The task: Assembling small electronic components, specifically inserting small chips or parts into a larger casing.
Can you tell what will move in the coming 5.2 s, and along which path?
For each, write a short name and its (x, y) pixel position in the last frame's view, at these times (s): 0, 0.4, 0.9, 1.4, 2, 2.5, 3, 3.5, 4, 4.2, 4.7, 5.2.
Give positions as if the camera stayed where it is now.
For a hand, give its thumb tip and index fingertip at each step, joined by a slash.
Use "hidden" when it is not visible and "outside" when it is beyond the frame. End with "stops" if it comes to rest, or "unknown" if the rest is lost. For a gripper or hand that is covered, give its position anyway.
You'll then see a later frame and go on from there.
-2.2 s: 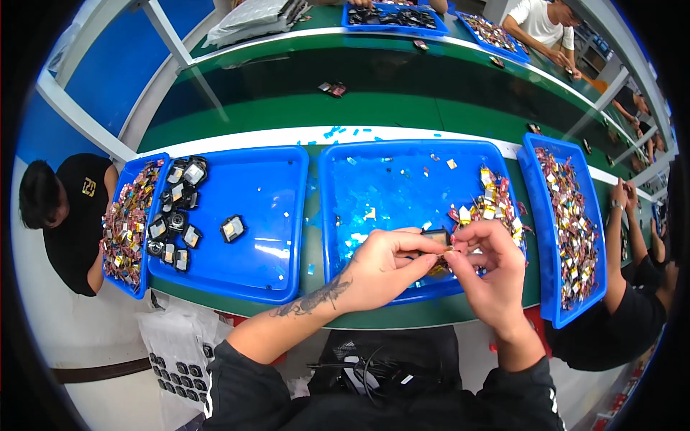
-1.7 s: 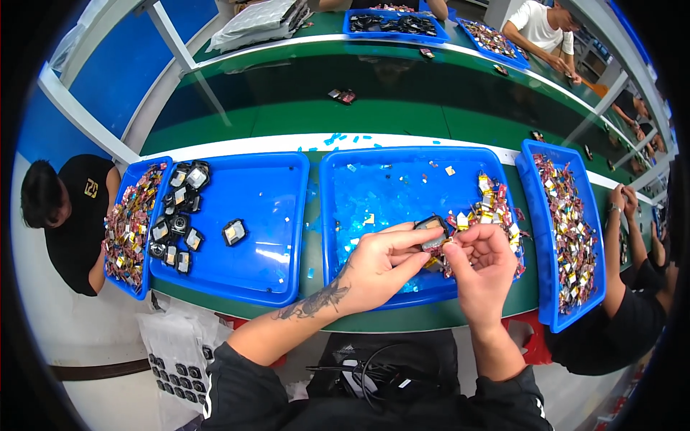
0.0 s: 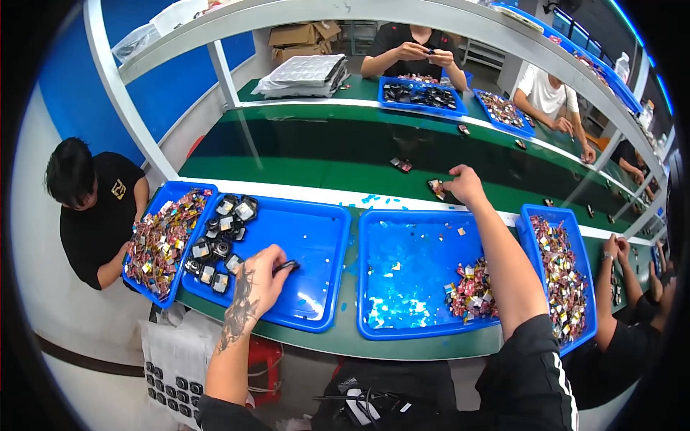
black square casing: (438, 189) (499, 196) stops
black square casing: (286, 266) (421, 224) (411, 233) (433, 254) (440, 259) (442, 267) (441, 264) (435, 259) (436, 258) (437, 252) (520, 178) (598, 76)
red circuit board with battery: hidden hidden hidden (467, 269) (472, 280) (491, 280) (464, 292) (484, 297) (491, 296) (493, 289) (485, 315) (532, 314)
red circuit board with battery: hidden hidden hidden hidden (459, 291) (459, 290) (456, 284) (453, 281) (448, 278) (448, 274) (575, 156) hidden
left hand: (292, 267)/(285, 259) (427, 220)/(425, 214) (415, 229)/(419, 215) (454, 289)/(449, 274) (454, 291)/(451, 282) (449, 288)/(447, 286) (450, 285)/(447, 283) (445, 275)/(443, 274) (444, 269)/(442, 274) (444, 264)/(443, 270) (571, 140)/(567, 135) (587, 92)/(576, 99)
right hand: (445, 185)/(453, 174) (458, 236)/(461, 236) (457, 277)/(457, 270) (476, 262)/(470, 262) (482, 271)/(477, 271) (497, 279)/(495, 271) (460, 299)/(470, 275) (481, 304)/(490, 282) (492, 302)/(499, 282) (495, 296)/(499, 279) (483, 320)/(490, 304) (528, 321)/(539, 302)

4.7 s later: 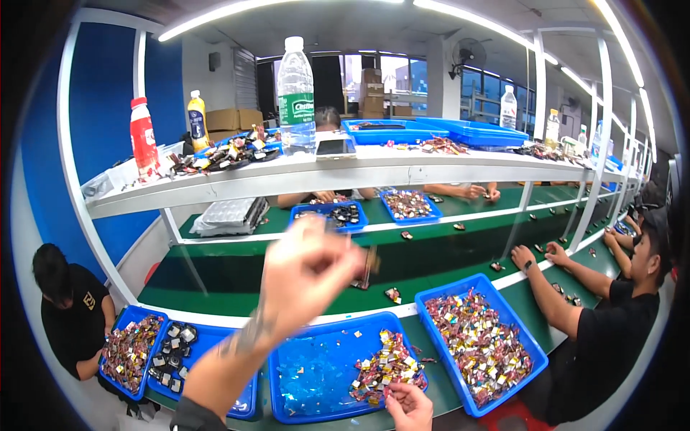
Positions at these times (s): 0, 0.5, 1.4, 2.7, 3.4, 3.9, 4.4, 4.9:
black square casing: (340, 286) (357, 176) (336, 376) (329, 367) (327, 372) (325, 369) (326, 379) (327, 396)
red circuit board with battery: (388, 395) (432, 385) (356, 384) (334, 383) (333, 386) (334, 385) (338, 389) (339, 393)
left hand: (357, 258)/(352, 256) (386, 196)/(387, 203) (338, 393)/(339, 385) (310, 380)/(315, 358) (313, 384)/(320, 364) (307, 377)/(311, 355) (318, 388)/(319, 379) (326, 398)/(328, 399)
right hand: (387, 400)/(391, 386) (431, 391)/(441, 372) (348, 385)/(349, 385) (321, 377)/(320, 373) (315, 378)/(322, 376) (327, 391)/(329, 380) (333, 388)/(334, 381) (335, 389)/(340, 392)

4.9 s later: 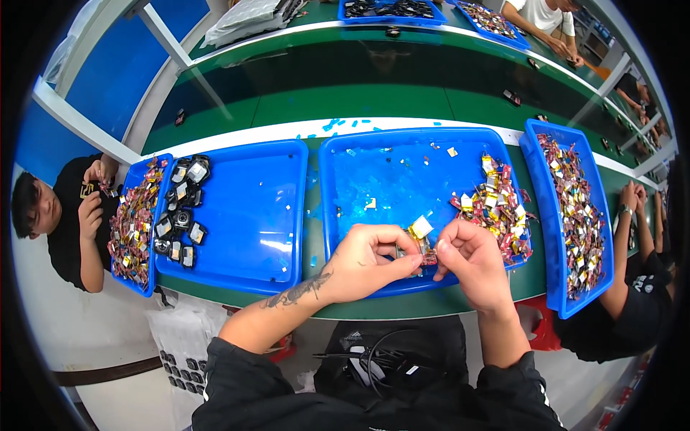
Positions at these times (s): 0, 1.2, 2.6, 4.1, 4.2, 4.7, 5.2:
black square casing: (408, 251) (412, 233) (443, 83) stops
black square casing: (197, 234) (197, 234) (198, 237) (414, 204) (413, 204) (405, 203) (401, 187)
red circuit board with battery: (425, 248) (420, 232) (444, 81) stops
left hand: (418, 260)/(417, 260) (415, 251)/(416, 199) (204, 245)/(190, 228) (433, 239)/(432, 227) (433, 238)/(433, 227) (424, 226)/(427, 218) (399, 196)/(402, 161)
right hand: (433, 246)/(438, 251) (421, 248)/(440, 215) (482, 109)/(482, 100) (446, 220)/(452, 218) (446, 221)/(453, 219) (446, 210)/(437, 187) (454, 224)/(460, 212)

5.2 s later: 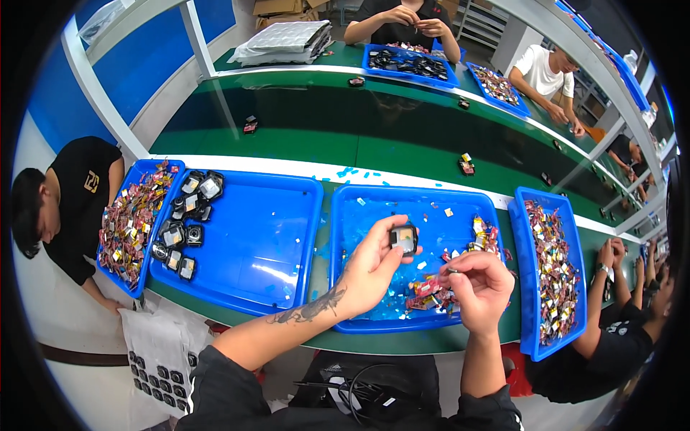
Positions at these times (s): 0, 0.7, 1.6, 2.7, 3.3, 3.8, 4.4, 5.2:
black square casing: (404, 239) (413, 245) (423, 245) (428, 248) (439, 258) (437, 256) (431, 262) (437, 291)
red circuit board with battery: (433, 284) (408, 279) (408, 277) (423, 277) (431, 286) (428, 282) (431, 287) (440, 302)
left hand: (402, 247)/(409, 216) (405, 251)/(413, 230) (411, 255)/(421, 237) (414, 268)/(422, 250) (415, 275)/(425, 255) (415, 266)/(422, 251) (416, 288)/(433, 270) (419, 309)/(422, 304)
right hand: (448, 275)/(454, 265) (411, 261)/(416, 252) (427, 258)/(431, 251) (427, 264)/(430, 258) (429, 270)/(438, 273) (436, 272)/(455, 266) (434, 288)/(441, 278) (444, 293)/(443, 292)

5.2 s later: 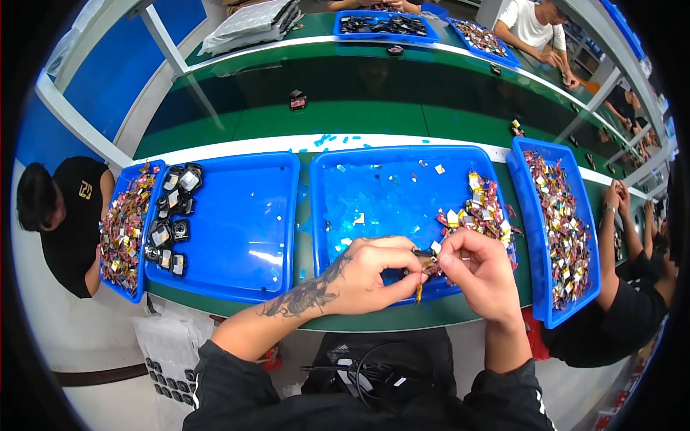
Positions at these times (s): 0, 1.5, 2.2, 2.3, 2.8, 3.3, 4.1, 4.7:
black square casing: (424, 260) (409, 236) (425, 112) (423, 116) (444, 115) stops
black square casing: (181, 230) (181, 230) (176, 216) (175, 214) (172, 205) (386, 194) (401, 230) (403, 234)
red circuit board with battery: (425, 274) (410, 248) (422, 111) (420, 116) (441, 114) stops
red circuit board with battery: hidden hidden hidden hidden hidden (451, 223) (423, 259) (420, 249)
left hand: (413, 279)/(416, 274) (416, 254)/(424, 219) (226, 211)/(221, 195) (191, 233)/(177, 219) (167, 207)/(166, 188) (406, 222)/(415, 198) (417, 261)/(414, 252) (416, 247)/(421, 250)
right hand: (440, 260)/(439, 258) (422, 251)/(443, 231) (433, 120)/(443, 104) (428, 123)/(440, 109) (467, 174)/(465, 166) (458, 232)/(459, 221) (429, 243)/(434, 238) (425, 240)/(422, 226)

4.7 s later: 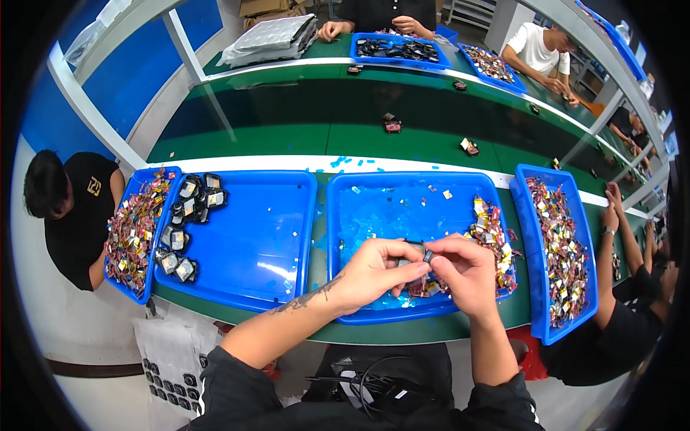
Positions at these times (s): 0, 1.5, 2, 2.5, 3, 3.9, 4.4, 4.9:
black square casing: (413, 253) (424, 243) (425, 238) (429, 248) (431, 256) (419, 271) (422, 263) (426, 266)
red circuit board with battery: (427, 267) (421, 271) (420, 268) (422, 279) (424, 289) (431, 288) (428, 279) (429, 280)
left hand: (423, 265)/(428, 268) (417, 266)/(429, 234) (409, 253)/(430, 232) (409, 271)/(438, 261) (412, 279)/(437, 266) (420, 290)/(423, 280) (421, 285)/(435, 260) (422, 281)/(437, 262)
right hand: (432, 260)/(430, 246) (426, 255)/(436, 254) (428, 286)/(440, 264) (430, 283)/(443, 270) (432, 287)/(447, 275) (441, 282)/(449, 278) (433, 276)/(449, 263) (428, 275)/(447, 258)

